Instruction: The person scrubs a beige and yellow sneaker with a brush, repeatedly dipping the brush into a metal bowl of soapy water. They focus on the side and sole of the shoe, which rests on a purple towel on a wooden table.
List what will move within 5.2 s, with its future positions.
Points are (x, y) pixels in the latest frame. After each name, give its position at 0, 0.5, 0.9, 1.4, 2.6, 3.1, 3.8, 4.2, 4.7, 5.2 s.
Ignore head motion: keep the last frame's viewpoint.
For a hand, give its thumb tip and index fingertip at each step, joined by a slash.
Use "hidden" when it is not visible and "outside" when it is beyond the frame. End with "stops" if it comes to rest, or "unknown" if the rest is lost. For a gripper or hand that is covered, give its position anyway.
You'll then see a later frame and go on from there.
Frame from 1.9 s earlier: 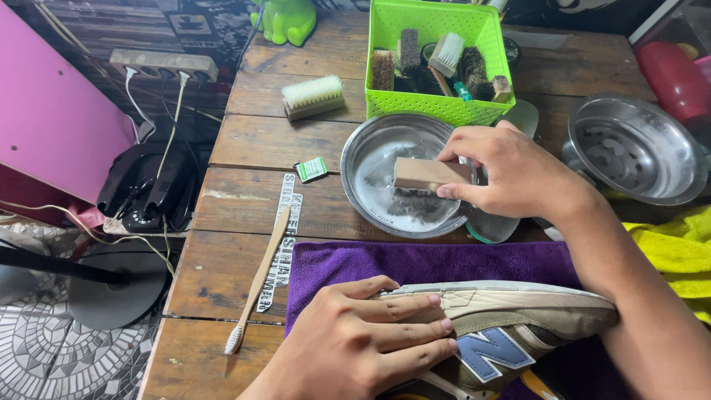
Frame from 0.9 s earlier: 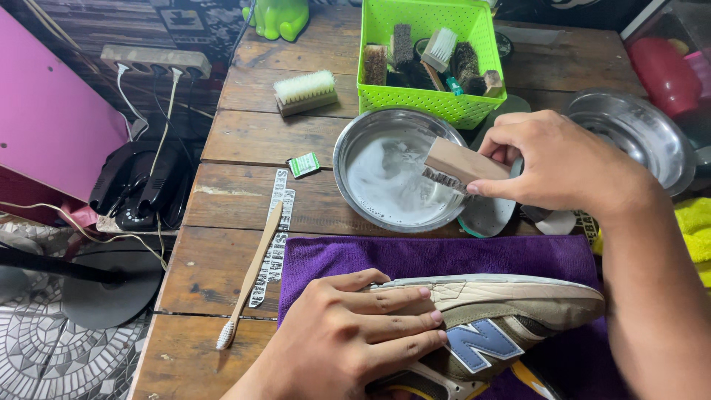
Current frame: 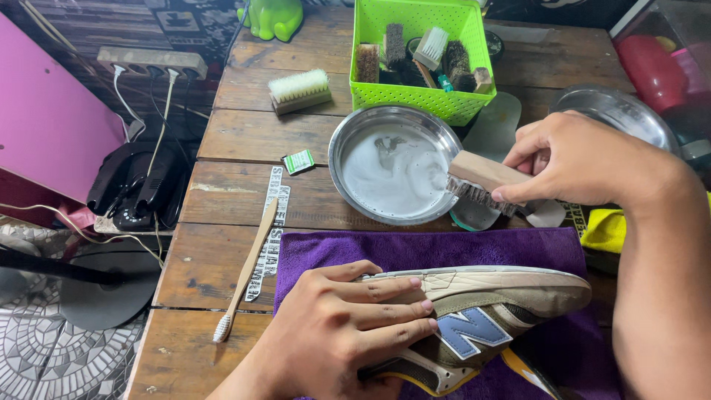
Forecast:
beige and yellow sneaker: (449, 321) (447, 320) (449, 325) (446, 320) (462, 316) (458, 320) (452, 325) (450, 328) (442, 345) (448, 343)
wooden scrub brush with dark bristles: (489, 181) (494, 180) (461, 169) (583, 209) (438, 392) outside outside outside outside outside
left hand: (410, 376)/(438, 330) (408, 377)/(437, 329) (402, 375)/(439, 331) (398, 370)/(434, 314) (445, 369)/(444, 323) (442, 376)/(443, 328) (433, 375)/(438, 325) (433, 376)/(437, 325) (418, 350)/(421, 342) (428, 352)/(426, 310)
right hand: (497, 200)/(507, 191) (505, 197)/(501, 185) (470, 187)/(475, 165) (615, 220)/(595, 194) (409, 370)/(427, 399) (402, 384)/outside (414, 385)/outside (419, 383)/outside outside outside/(398, 389)

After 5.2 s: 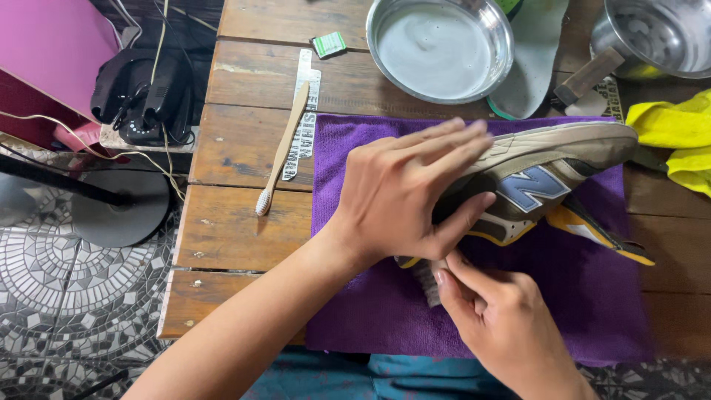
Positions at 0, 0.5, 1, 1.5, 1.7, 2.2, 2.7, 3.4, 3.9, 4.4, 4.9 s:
beige and yellow sneaker: (508, 183) (510, 185) (512, 184) (517, 171) (517, 172) (523, 167) (524, 168) (522, 168) (522, 172) (520, 167) (516, 171)
wooden scrub brush with dark bristles: (433, 278) (446, 257) (460, 257) (477, 258) (510, 241) (499, 230) hidden hidden hidden hidden (514, 242)
left hand: (487, 192)/(485, 156) (470, 171)/(489, 152) (496, 188)/(488, 148) (492, 221)/(509, 161) (499, 223)/(506, 161) (501, 218)/(516, 158) (503, 219)/(517, 157) (499, 223)/(514, 159) (499, 222)/(513, 160) stops
right hand: (440, 278)/(435, 255) (437, 254)/(449, 270) (442, 251)/(453, 260) (463, 255)/(474, 257) (486, 235)/(506, 244) (478, 223)/(487, 231) (441, 244)/(451, 257) (424, 255)/(438, 274) (447, 243)/(466, 256) (483, 242)/(494, 246) (481, 237)/(502, 230)

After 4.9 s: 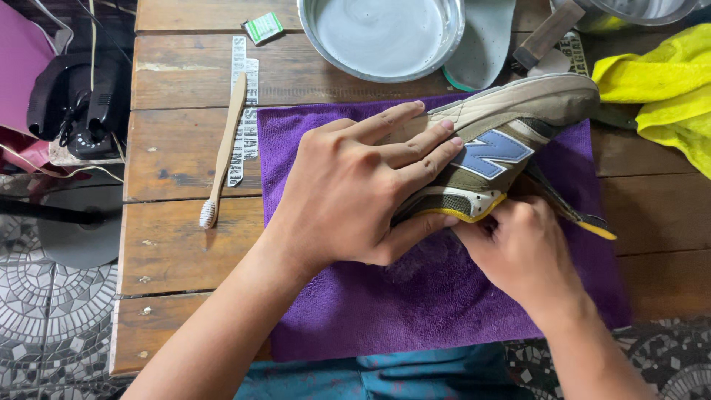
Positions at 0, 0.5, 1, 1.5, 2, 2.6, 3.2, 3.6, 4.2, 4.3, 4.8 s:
wooden scrub brush with dark bristles: (485, 224) (480, 226) (474, 228) (466, 228) (439, 244) (405, 265) (440, 238) (448, 246) (467, 224) (464, 235) (464, 238)
right hand: (451, 224)/(473, 213) (450, 220)/(477, 204) (449, 221)/(465, 213) (439, 223)/(455, 221) (408, 237)/(422, 240) (397, 266)/(402, 259) (411, 237)/(430, 238) (426, 247)/(441, 253) (442, 222)/(467, 210) (445, 235)/(464, 239) (459, 238)/(471, 247)

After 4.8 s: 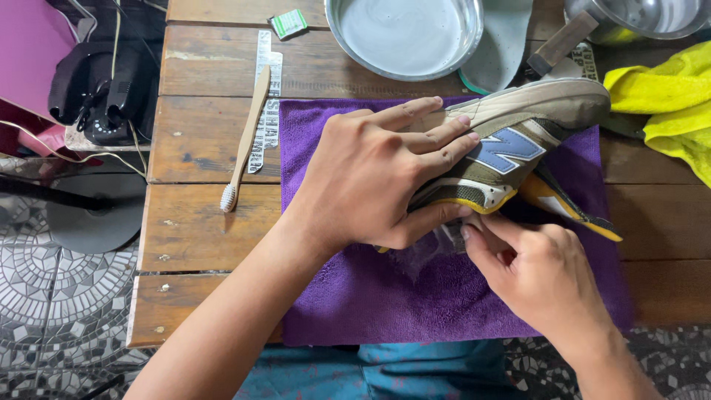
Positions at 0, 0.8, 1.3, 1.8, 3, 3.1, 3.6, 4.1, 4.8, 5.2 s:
wooden scrub brush with dark bristles: (472, 233) (489, 223) (468, 233) (459, 236) (484, 230) (489, 224) (491, 219) (480, 225) (463, 234) (477, 219)
right hand: (468, 233)/(479, 243) (466, 225)/(480, 219) (464, 235)/(465, 221) (456, 239)/(458, 218) (469, 225)/(479, 229) (466, 218)/(486, 221) (469, 217)/(487, 214) (459, 216)/(493, 213) (460, 231)/(464, 222) (451, 222)/(469, 221)

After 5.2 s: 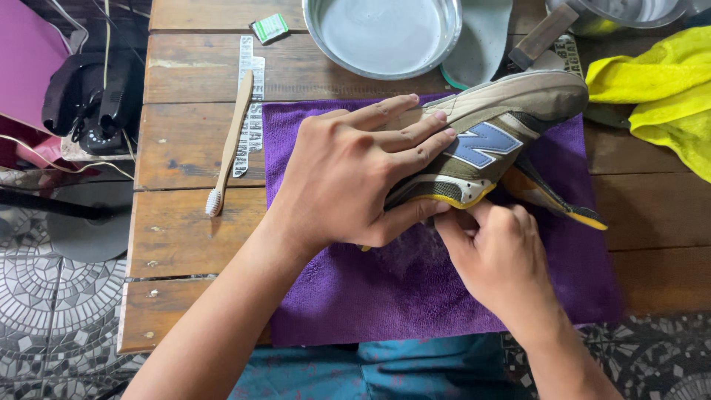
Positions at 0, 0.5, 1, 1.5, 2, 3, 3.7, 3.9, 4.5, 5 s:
wooden scrub brush with dark bristles: (463, 220) (430, 235) (407, 257) (399, 262) (445, 237) (459, 222) (467, 214) (467, 218) (461, 233) (470, 229)
right hand: (437, 223)/(456, 222) (416, 236)/(433, 234) (397, 254)/(400, 242) (396, 266)/(394, 233) (428, 236)/(442, 229) (439, 223)/(453, 219) (452, 214)/(452, 192) (450, 220)/(456, 197) (454, 234)/(467, 223) (457, 224)/(468, 217)

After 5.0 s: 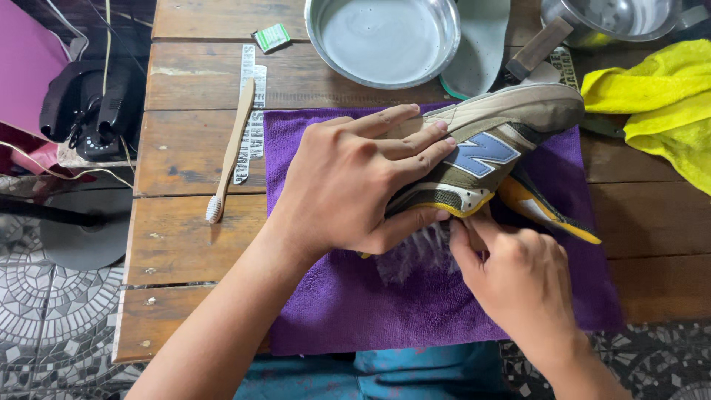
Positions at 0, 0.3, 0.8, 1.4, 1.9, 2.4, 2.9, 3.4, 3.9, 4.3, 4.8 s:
wooden scrub brush with dark bristles: (469, 234) (473, 230) (459, 234) (442, 246) (457, 255) (466, 233) (469, 231) (467, 256) (463, 234) (471, 229) (463, 256)
right hand: (456, 229)/(467, 222) (454, 230)/(467, 221) (456, 237)/(461, 224) (440, 258)/(444, 218) (472, 276)/(465, 226) (477, 237)/(475, 205) (451, 233)/(468, 237) (486, 290)/(473, 235) (464, 234)/(466, 218) (453, 228)/(463, 237) (480, 268)/(465, 222)

